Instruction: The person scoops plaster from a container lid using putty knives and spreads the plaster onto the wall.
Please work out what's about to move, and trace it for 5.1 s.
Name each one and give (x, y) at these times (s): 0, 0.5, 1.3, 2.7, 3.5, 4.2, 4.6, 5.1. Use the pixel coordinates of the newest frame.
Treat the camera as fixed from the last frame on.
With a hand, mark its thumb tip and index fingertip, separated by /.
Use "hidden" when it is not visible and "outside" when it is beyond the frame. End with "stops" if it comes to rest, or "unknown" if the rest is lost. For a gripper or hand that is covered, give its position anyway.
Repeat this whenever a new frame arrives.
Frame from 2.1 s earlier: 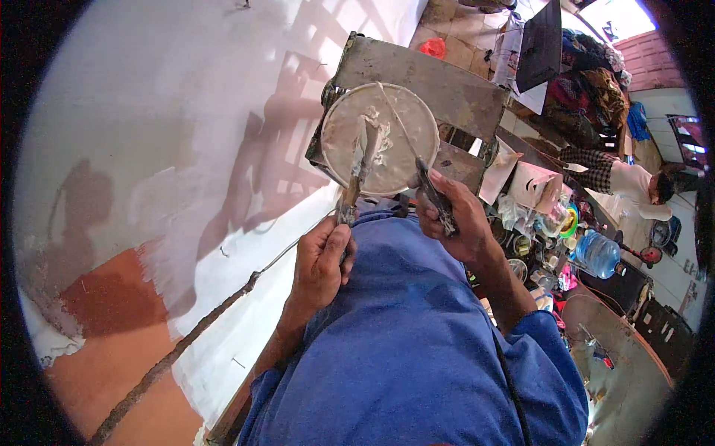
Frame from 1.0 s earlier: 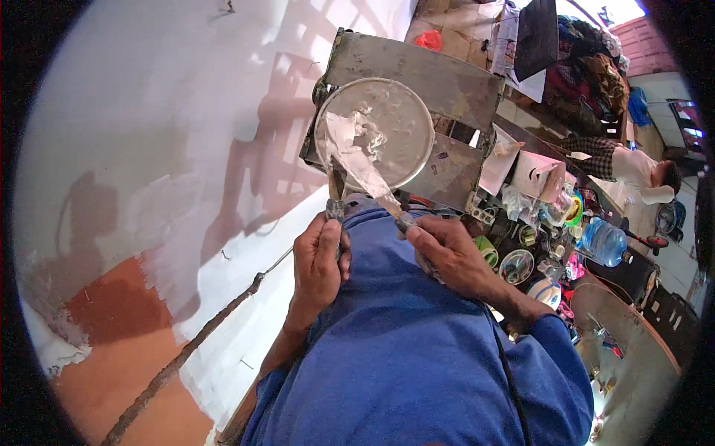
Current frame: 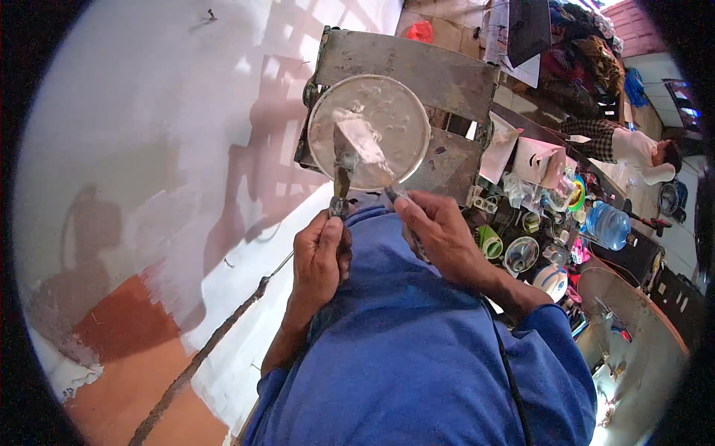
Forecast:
putty knife with dark handle: (341, 184) (337, 186) (349, 182) (342, 180) (343, 188) (338, 189) (327, 190) (345, 185)
putty knife with dark handle: (388, 184) (411, 158) (392, 186) (417, 191) (397, 174) (420, 179) (420, 181) (409, 193)
left hand: (338, 215)/(356, 214) (324, 220)/(340, 218) (348, 219)/(349, 203) (342, 221)/(327, 208) (349, 223)/(331, 208) (339, 229)/(328, 220) (320, 218)/(343, 220) (338, 213)/(361, 214)
right hand: (401, 195)/(403, 219) (421, 186)/(419, 184) (420, 227)/(416, 200) (445, 227)/(440, 196) (419, 204)/(416, 175) (444, 215)/(444, 186) (447, 218)/(446, 190) (434, 228)/(433, 199)

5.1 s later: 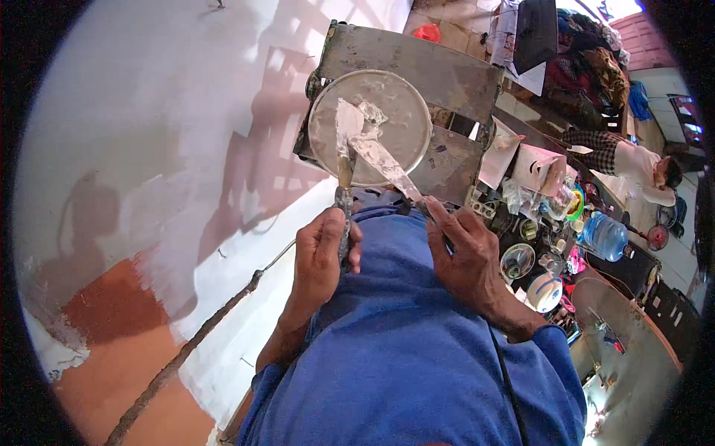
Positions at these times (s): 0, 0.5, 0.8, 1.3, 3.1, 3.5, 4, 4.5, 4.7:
putty knife with dark handle: (344, 178) (368, 196) (343, 184) (289, 136) (305, 81) (323, 49) (281, 90) (316, 114) (412, 75)
putty knife with dark handle: (409, 190) (417, 159) (418, 163) (428, 163) stops
left hand: (336, 206)/(359, 209) (350, 217)/(375, 226) (325, 214)/(353, 219) (293, 172)/(286, 163) (304, 111)/(294, 103) (313, 76)/(307, 67) (287, 122)/(280, 116) (307, 144)/(299, 132) (370, 98)/(366, 78)
right hand: (432, 227)/(433, 196) (433, 193)/(434, 166) (440, 199)/(441, 174) (450, 196)/(453, 173) (452, 195)/(459, 172) (450, 193)/(456, 171) (448, 187)/(462, 173) (474, 163)/(478, 160) (471, 174)/(474, 170)

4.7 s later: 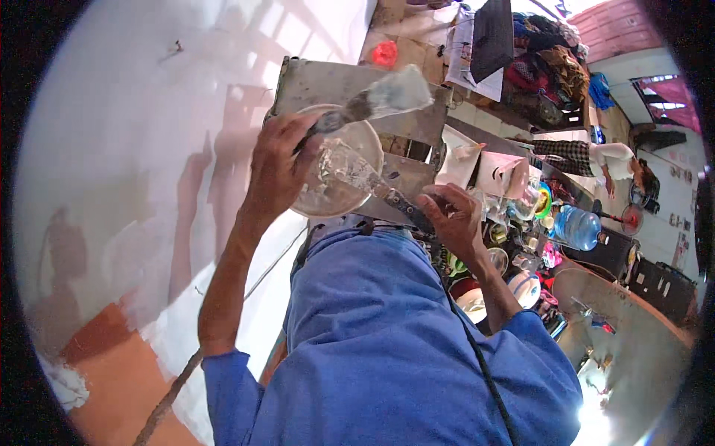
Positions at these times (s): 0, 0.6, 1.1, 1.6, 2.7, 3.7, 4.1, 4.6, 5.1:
round container lid with plaster: (333, 163) (333, 163) (333, 163) (325, 162) (309, 169) (243, 240) (243, 246) (254, 239) (246, 247)
putty knife with dark handle: (357, 109) (429, 108) (413, 107) stops
putty knife with dark handle: (382, 190) (382, 190) (382, 190) (387, 181) (373, 167) (274, 164) (221, 198) (231, 252) (241, 254)
left hand: (321, 134)/(316, 114) (392, 104)/(398, 88) (237, 185)/(241, 185) (292, 215)/(301, 205) (255, 196)/(284, 182) (202, 290)/(220, 252) (224, 292)/(220, 273) (271, 274)/(214, 280) (253, 273)/(224, 264)
right hand: (425, 195)/(429, 190) (414, 225)/(427, 201) (415, 231)/(424, 200) (423, 212)/(421, 185) (410, 174)/(408, 155) (337, 133)/(294, 113) (252, 182)/(229, 173) (289, 267)/(285, 264) (275, 238)/(264, 233)

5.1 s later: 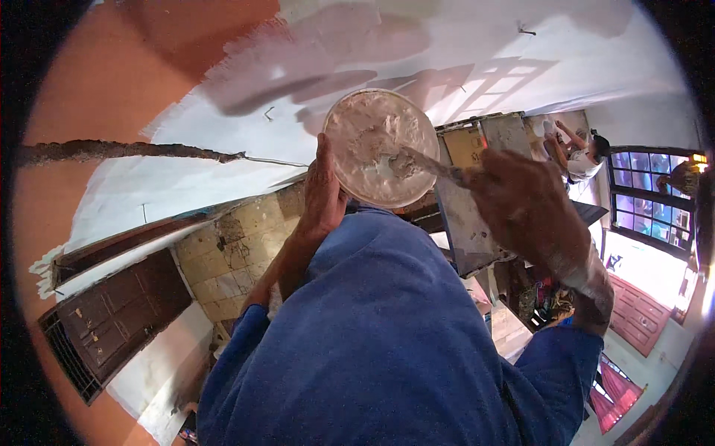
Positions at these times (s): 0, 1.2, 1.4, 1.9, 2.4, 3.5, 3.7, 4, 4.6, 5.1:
round container lid with plaster: (381, 148) (378, 151) (358, 151) (348, 132) (306, 119) (232, 58) (197, 76) (228, 73) (236, 77) (262, 81)
putty knife with dark handle: (447, 172) (442, 212) (433, 217) (431, 192) (451, 95) hidden hidden hidden hidden hidden
left hand: (374, 172)/(342, 129) (308, 144)/(332, 149) (281, 156)/(315, 139) (262, 139)/(281, 119) (162, 114)/(232, 72) (77, 82)/(143, 16) (57, 106)/(120, 25) (66, 91)/(150, 8) (79, 89)/(159, 20) (95, 84)/(189, 16)
right hand: (494, 204)/(487, 192) (450, 232)/(454, 221) (453, 230)/(458, 214) (465, 215)/(475, 193) (514, 150)/(528, 111) unknown

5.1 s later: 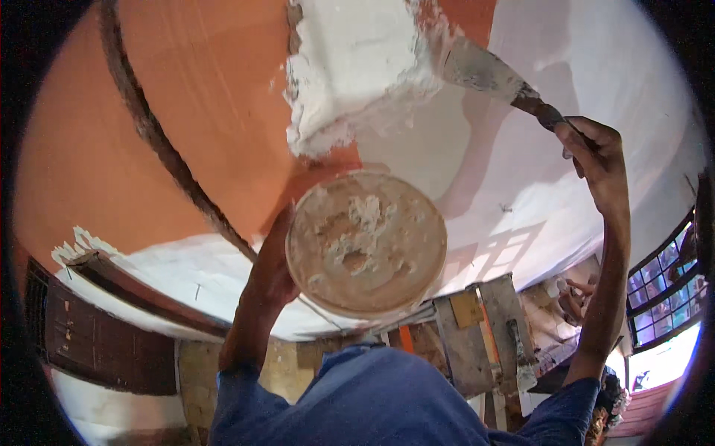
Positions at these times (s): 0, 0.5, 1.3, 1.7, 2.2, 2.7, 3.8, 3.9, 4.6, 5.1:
round container lid with plaster: (366, 243) (377, 259) (373, 265) (378, 270) (373, 271) (331, 266) (334, 281) (333, 282) (351, 277) (347, 279)
putty knife with dark handle: (527, 100) (469, 245) (437, 289) (464, 271) (454, 249) (351, 134) (397, 101) (393, 98) (410, 114) (405, 165)
left hand: (286, 201)/(331, 197) (336, 263)/(321, 228) (316, 252)/(334, 243) (318, 256)/(339, 250) (304, 248)/(332, 239) (269, 251)/(295, 242) (272, 265)/(299, 254) (273, 267)/(299, 256) (291, 258)/(318, 251) (288, 260)/(313, 254)
right hand: (557, 128)/(553, 130) (509, 258)/(500, 236) (480, 311)/(464, 282) (490, 279)/(488, 280) (479, 276)/(477, 264) (401, 179)/(369, 177) (415, 143)/(417, 109) (408, 141)/(408, 104) (423, 162)/(423, 120) (418, 206)/(421, 168)

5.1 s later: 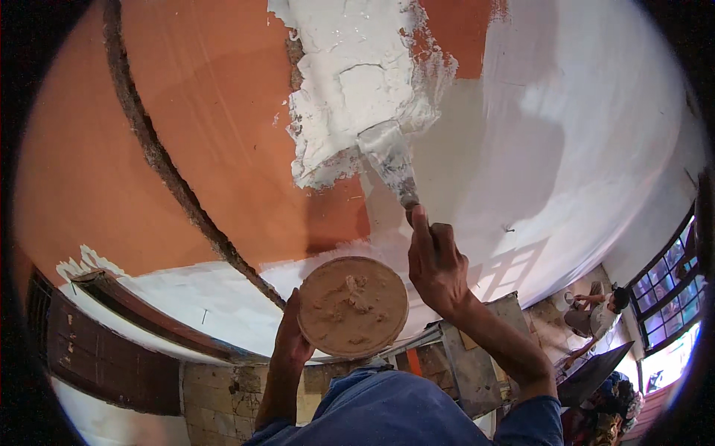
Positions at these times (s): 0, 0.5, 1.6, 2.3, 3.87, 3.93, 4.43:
round container lid with plaster: (353, 307) hidden (355, 307) (352, 308) (367, 306) stops
putty knife with dark handle: (407, 195) (398, 188) (390, 146) (388, 164) (412, 317) (412, 318) (440, 307)
right hand: (420, 234)/(421, 198) (410, 229)/(412, 192) (401, 195)/(407, 155) (393, 227)/(403, 183) (442, 344)/(428, 318) (443, 344)/(429, 319) (461, 327)/(462, 321)

